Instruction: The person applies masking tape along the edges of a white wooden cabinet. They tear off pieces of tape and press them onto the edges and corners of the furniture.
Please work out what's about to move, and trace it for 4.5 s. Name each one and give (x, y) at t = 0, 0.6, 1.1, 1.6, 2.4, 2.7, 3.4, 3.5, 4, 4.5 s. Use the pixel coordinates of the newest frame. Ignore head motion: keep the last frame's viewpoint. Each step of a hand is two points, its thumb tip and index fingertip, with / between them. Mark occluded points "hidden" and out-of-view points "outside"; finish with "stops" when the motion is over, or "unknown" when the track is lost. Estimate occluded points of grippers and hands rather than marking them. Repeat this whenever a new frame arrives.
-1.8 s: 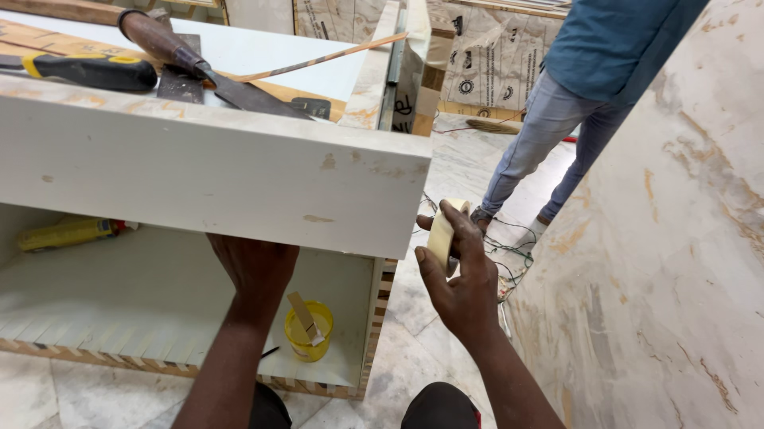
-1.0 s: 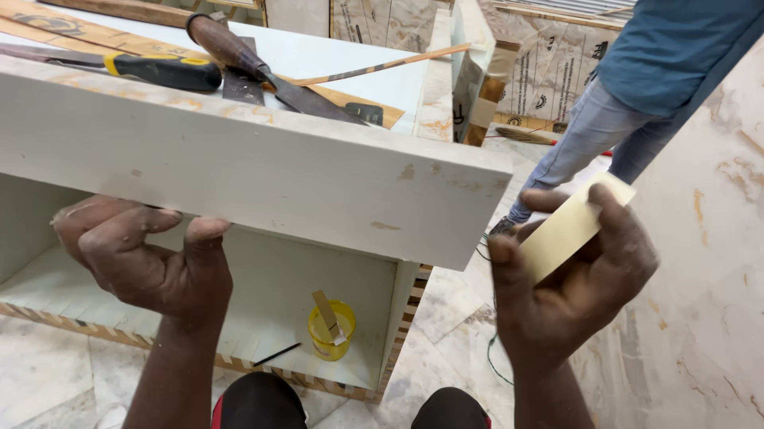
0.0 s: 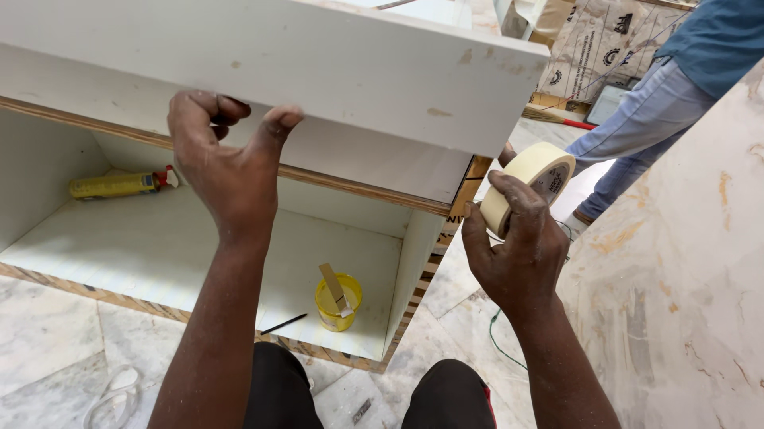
roll of masking tape: (529, 188) (520, 233) (478, 214) (433, 0) (466, 66) (509, 101) (479, 56) (475, 54) (428, 7) outside
wide white drawer with smudged front: (251, 54) (202, 25) (174, 14) (142, 2) (173, 58) (224, 100) (199, 70) (196, 67) (132, 21) (141, 5)
left hand: (302, 107)/(238, 121) (319, 89)/(252, 99) (295, 120)/(269, 109) (303, 184)/(283, 150) (322, 191)/(291, 144) (347, 143)/(330, 108) (335, 188)/(310, 158) (308, 192)/(285, 161) (279, 207)/(259, 178) (281, 194)/(265, 174)
right hand: (472, 204)/(503, 181) (469, 244)/(502, 220) (426, 232)/(451, 208) (358, 51)/outside (352, 107)/(345, 37) (355, 135)/(350, 65) (336, 101)/(333, 21) (327, 116)/(319, 23) (336, 72)/(335, 9) (335, 34)/outside

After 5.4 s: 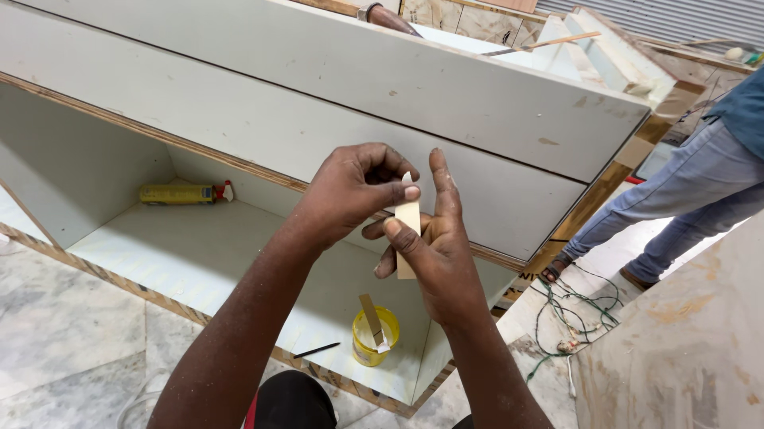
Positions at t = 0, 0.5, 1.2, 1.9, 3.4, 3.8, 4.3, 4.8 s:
roll of masking tape: (407, 238) (407, 274) (416, 269) (407, 266) (433, 319) (477, 325) (470, 337) (449, 350)
left hand: (416, 189)/(406, 179) (454, 185)/(440, 180) (464, 201)/(456, 110) (455, 212)/(430, 119) (445, 233)/(448, 205) (486, 195)/(489, 171) (502, 172)/(492, 125) (522, 97)/(486, 64)
right hand: (394, 219)/(437, 159) (418, 252)/(418, 234) (440, 240)/(428, 231) (441, 231)/(430, 229) (449, 300)/(435, 299) (508, 308)/(488, 300) (496, 314)/(480, 307) (465, 324)/(446, 322)

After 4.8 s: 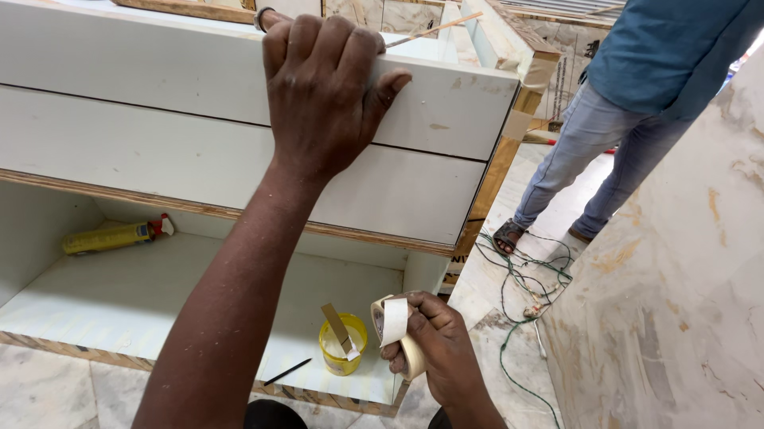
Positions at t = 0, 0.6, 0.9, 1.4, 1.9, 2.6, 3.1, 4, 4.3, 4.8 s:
roll of masking tape: (398, 336) (381, 348) (388, 350) (383, 373) (399, 359) (391, 358) (437, 305) (360, 420) outside (335, 407)
left hand: (403, 81)/(368, 53) (392, 87)/(366, 60) (386, 93)/(367, 68) (369, 78)/(349, 73) (390, 127)/(359, 54) (367, 174)/(361, 149) (372, 166)/(358, 160) (342, 404)/(352, 387) (345, 420)/(349, 407) (330, 394)/(337, 381)
right hand: (408, 308)/(391, 310) (383, 354)/(380, 315) (381, 368)/(385, 326) (379, 391)/(376, 351) (395, 383)/(392, 343) (384, 375)/(389, 342) (418, 323)/(440, 291) (357, 405)/(358, 386) (355, 427)/(357, 401) (406, 385)/(406, 378)

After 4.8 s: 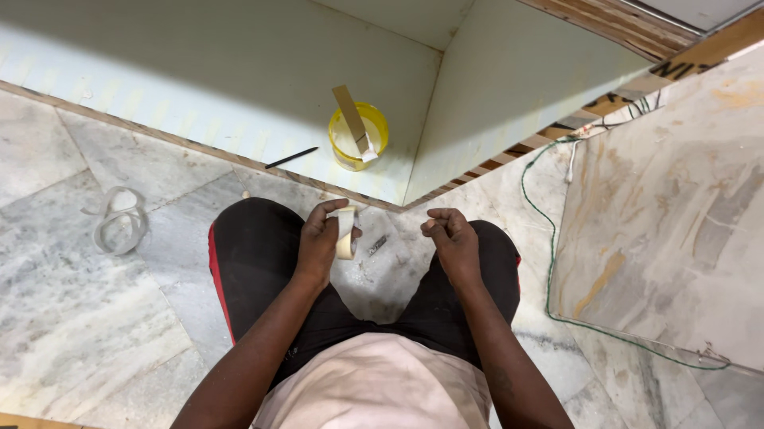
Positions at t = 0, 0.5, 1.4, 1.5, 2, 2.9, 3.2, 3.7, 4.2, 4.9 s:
roll of masking tape: (345, 232) (385, 245) hidden hidden hidden (430, 179) (421, 185) (412, 188) (389, 184) (409, 199)
small metal blade: (377, 245) hidden hidden hidden hidden hidden hidden hidden hidden outside
left hand: (341, 219)/(348, 206) (384, 234)/(390, 215) unknown
right hand: (429, 224)/(428, 216) (423, 247)/(423, 239) unknown

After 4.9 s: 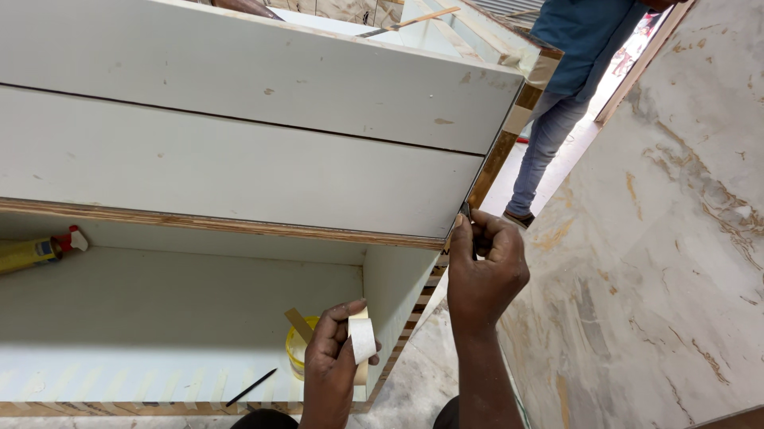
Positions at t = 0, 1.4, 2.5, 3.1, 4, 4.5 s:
roll of masking tape: (361, 344) (352, 344) (390, 346) (423, 301) (487, 280) (490, 242)
small metal blade: (466, 211) (442, 250) hidden hidden hidden hidden
left hand: (358, 335)/(363, 306) (349, 338)/(354, 304) (393, 324)/(397, 311) (443, 323)/(447, 287) (441, 271)/(438, 264) (441, 237)/(433, 238)
right hand: (463, 218)/(474, 220) (444, 254)/(450, 246) (400, 350)/(408, 323) (443, 343)/(444, 311) (472, 283)/(476, 272) (475, 244)/(481, 238)

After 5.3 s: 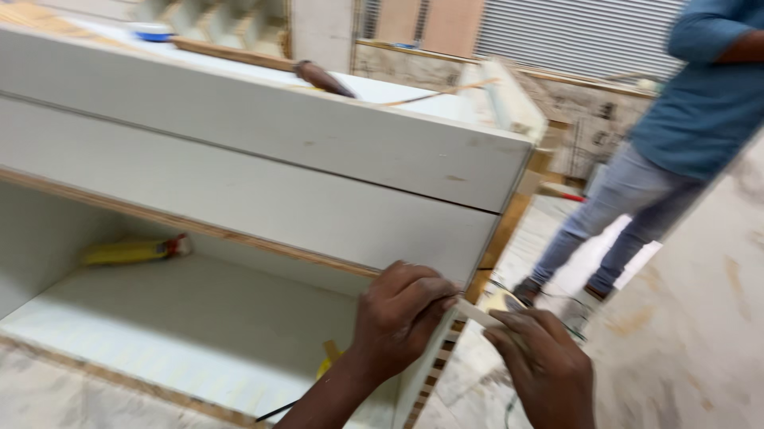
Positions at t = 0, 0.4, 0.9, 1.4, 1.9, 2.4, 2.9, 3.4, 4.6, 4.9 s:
roll of masking tape: (507, 310) (492, 321) (469, 345) (444, 372) (524, 346) (591, 262) (588, 245) (575, 238) (559, 229) (557, 222)
left hand: (454, 296)/(451, 290) (446, 304)/(439, 299) (344, 258)/(332, 239) (339, 262)/(311, 237) (459, 344)/(451, 284) (501, 233)/(499, 227) (505, 225)/(487, 226) (494, 218)/(473, 221) (488, 215)/(468, 218) (489, 211)/(468, 216)
right hand: (492, 334)/(501, 316) (450, 316)/(452, 305) (426, 314)/(425, 305) (462, 373)/(455, 362) (505, 337)/(522, 342) (547, 248)/(571, 251) (540, 234)/(562, 234) (531, 234)/(554, 230) (530, 229)/(544, 219) (525, 221)/(536, 211)

